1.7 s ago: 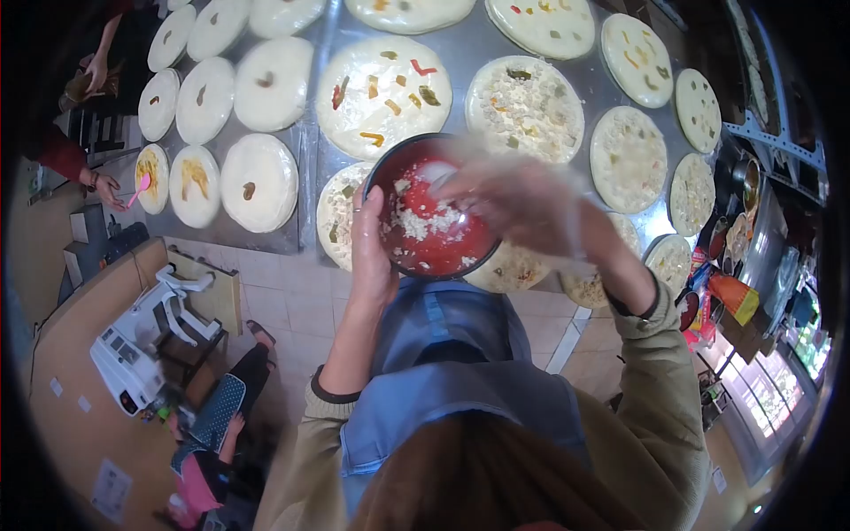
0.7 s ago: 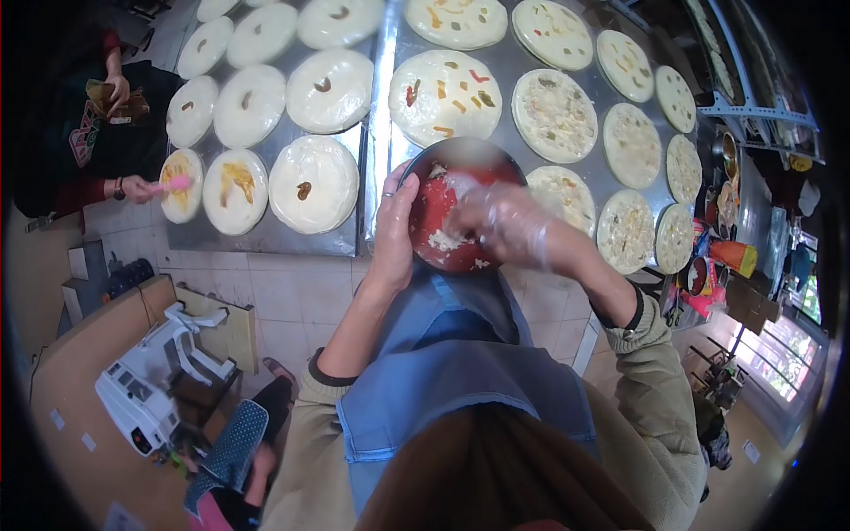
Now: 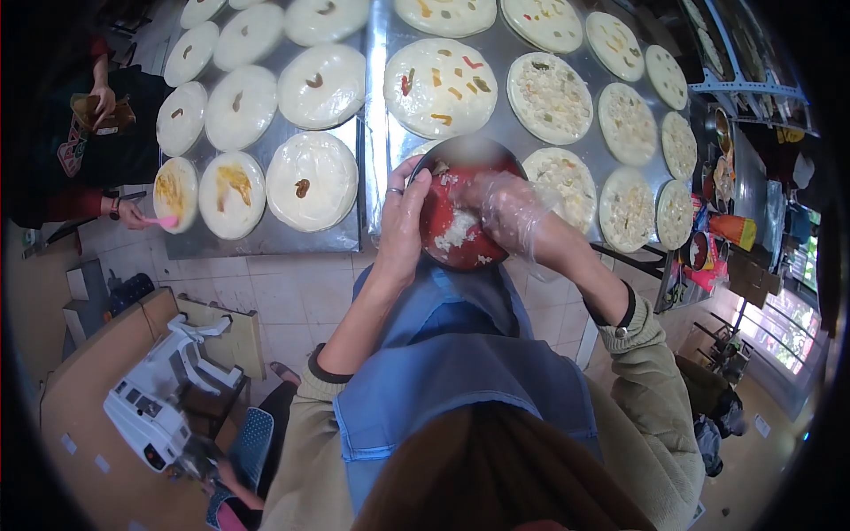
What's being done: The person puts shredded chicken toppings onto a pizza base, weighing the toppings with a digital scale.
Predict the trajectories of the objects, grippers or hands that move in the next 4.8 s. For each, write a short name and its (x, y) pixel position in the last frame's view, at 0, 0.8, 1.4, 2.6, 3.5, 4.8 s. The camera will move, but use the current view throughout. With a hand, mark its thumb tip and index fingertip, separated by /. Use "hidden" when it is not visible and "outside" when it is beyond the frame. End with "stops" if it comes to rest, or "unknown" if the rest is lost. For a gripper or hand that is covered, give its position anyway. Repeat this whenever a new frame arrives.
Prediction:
red and black bowl: (469, 203) (477, 211) (467, 208) (452, 206) (445, 205) (500, 156)
handful of shredded chicken: (458, 230) (460, 238) (459, 231) hidden hidden (560, 127)
left hand: (421, 172)/(426, 159) (433, 184)/(434, 167) (422, 182)/(426, 165) (415, 187)/(410, 173) (408, 184)/(398, 172) (463, 129)/(459, 132)
right hand: (489, 213)/(460, 194) (490, 239)/(470, 225) (477, 221)/(466, 214) (440, 261)/(429, 251) (429, 252)/(430, 246) (575, 137)/(567, 121)

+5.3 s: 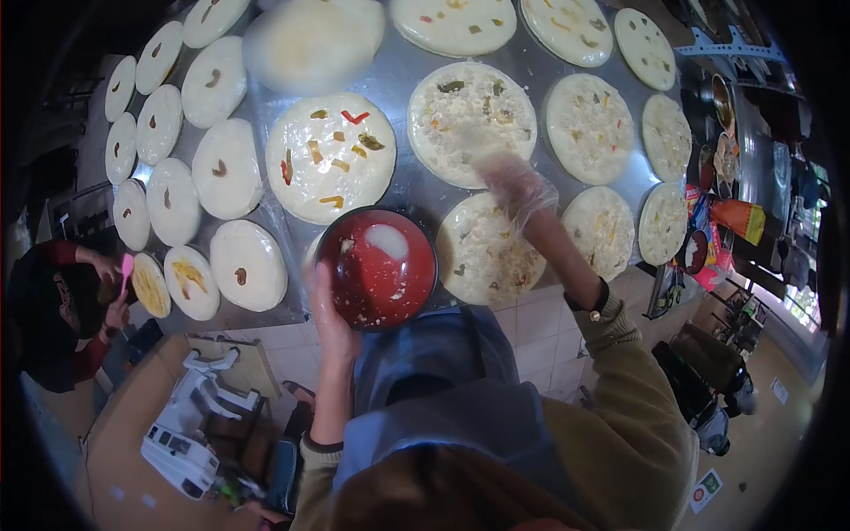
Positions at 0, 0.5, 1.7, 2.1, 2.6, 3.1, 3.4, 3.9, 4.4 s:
red and black bowl: (376, 268) (376, 268) (360, 258) (336, 283) (294, 363) (301, 407) (362, 418) (567, 387) (640, 360)
handful of shredded chicken: (485, 161) (479, 132) (473, 121) stops
left hand: (315, 269)/(329, 248) (317, 272)/(330, 251) (305, 274)/(321, 251) (288, 297)/(305, 269) (246, 364)/(260, 333) (254, 394)/(265, 364) (303, 411)/(312, 375) (531, 376)/(537, 348) (631, 354)/(623, 327)
right hand: (497, 186)/(478, 164) (496, 147)/(479, 125) (475, 76)/(468, 71) (355, 143)/(349, 145) (303, 165)/(303, 156) (301, 212)/(301, 203) (393, 473)/(377, 455) (598, 381)/(605, 346) (646, 373)/(651, 362)

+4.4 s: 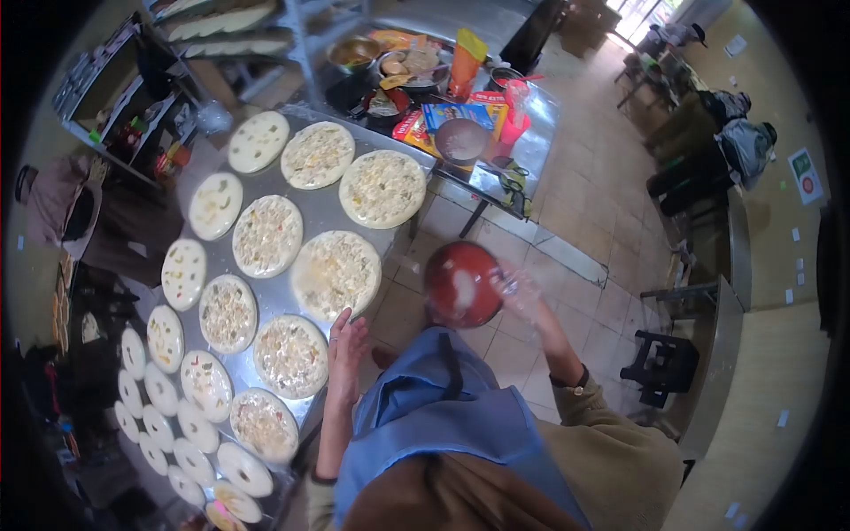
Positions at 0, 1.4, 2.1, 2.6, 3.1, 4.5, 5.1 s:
red and black bowl: (462, 284) (539, 117) stops
left hand: (344, 325)/(348, 311) (410, 400)/(410, 395) (395, 459)/(394, 452) (533, 405)/(533, 398) (564, 402)/(565, 406) (431, 139)/(427, 140) (440, 123)/(432, 125)
right hand: (491, 281)/(493, 264) (592, 160)/(596, 157) (258, 90)/(260, 83) (402, 520)/(405, 520) (451, 500)/(449, 494) (602, 351)/(598, 351) (595, 225)/(591, 226)

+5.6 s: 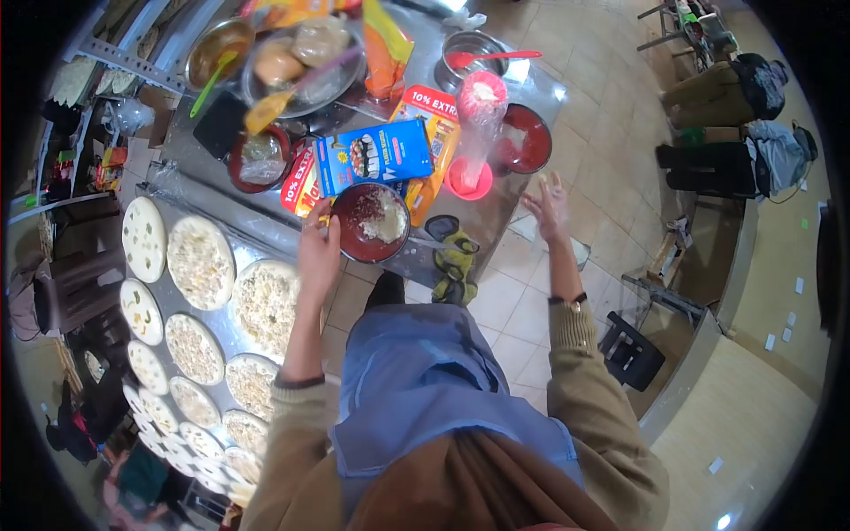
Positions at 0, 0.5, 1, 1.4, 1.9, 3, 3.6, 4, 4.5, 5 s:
red and black bowl: (519, 141) (532, 140) (500, 331) (443, 437) (391, 432) (439, 509) outside outside outside outside
crumpled clear plastic bag: (262, 159) (262, 159) (262, 159) (262, 159) (262, 159) (388, 505) outside outside outside outside
left hand: (336, 218)/(328, 205) (423, 306)/(416, 290) (457, 407)/(440, 384) (428, 460)/(426, 442) (387, 460)/(383, 438) (446, 523)/(436, 512) outside outside outside outside
right hand: (544, 179)/(550, 175) (551, 157)/(552, 152) (527, 324)/(528, 304) (456, 397)/(447, 381) (297, 107)/(308, 97) (397, 530)/(385, 529) outside outside outside outside

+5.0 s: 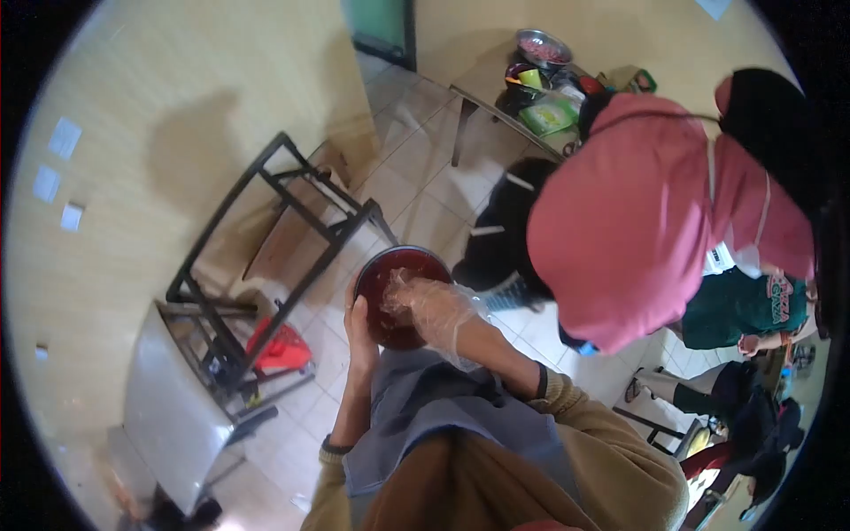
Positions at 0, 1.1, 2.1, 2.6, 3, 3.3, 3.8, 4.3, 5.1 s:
red and black bowl: (404, 297) (436, 85) outside outside outside outside outside (233, 0) (226, 11)
crumpled clear plastic bag: (397, 295) (428, 68) (393, 8) outside outside outside outside (240, 13) hidden
left hand: (354, 297)/(371, 278) (411, 74)/(419, 81) outside outside outside outside outside (231, 1)/(226, 4) (230, 12)/(222, 12)
right hand: (415, 305)/(410, 283) (440, 62)/(436, 63) (393, 1)/outside outside outside outside outside (239, 8)/(239, 10) (233, 18)/(233, 21)

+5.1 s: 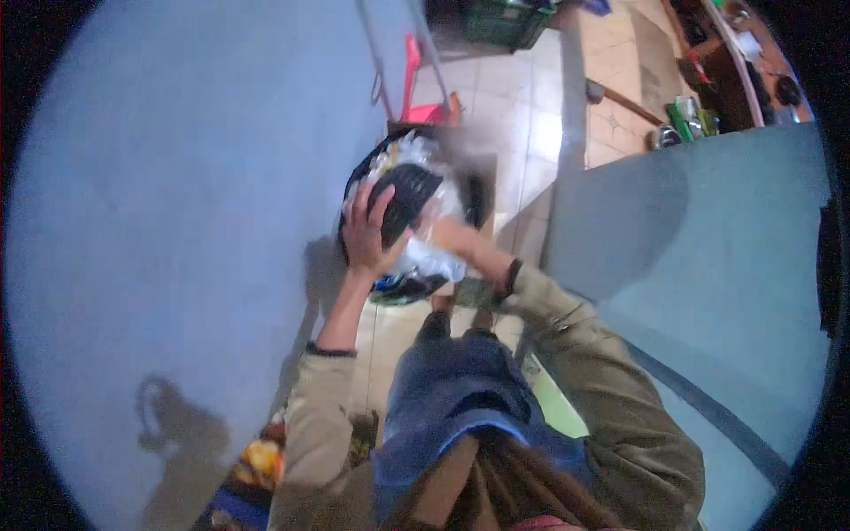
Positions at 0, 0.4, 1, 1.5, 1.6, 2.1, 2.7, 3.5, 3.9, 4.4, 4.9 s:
red and black bowl: (405, 203) (362, 183) (520, 161) (621, 96) (623, 77) (681, 95) (668, 53) (647, 7) (644, 6) (652, 20) (656, 53)
left hand: (409, 229)/(387, 187) (369, 204)/(326, 177) (499, 171)/(479, 161) (590, 84)/(583, 95) (590, 63)/(578, 73) (563, 32)/(553, 28) outside outside outside outside outside
right hand: (424, 202)/(420, 198) (434, 220)/(426, 208) (628, 141)/(591, 122) (659, 98)/(635, 92) (658, 81)/(642, 77) (679, 93)/(674, 101) (669, 52)/(667, 60) (655, 3)/(653, 10) (649, 1)/(647, 8) (660, 15)/(657, 22) (668, 52)/(663, 60)

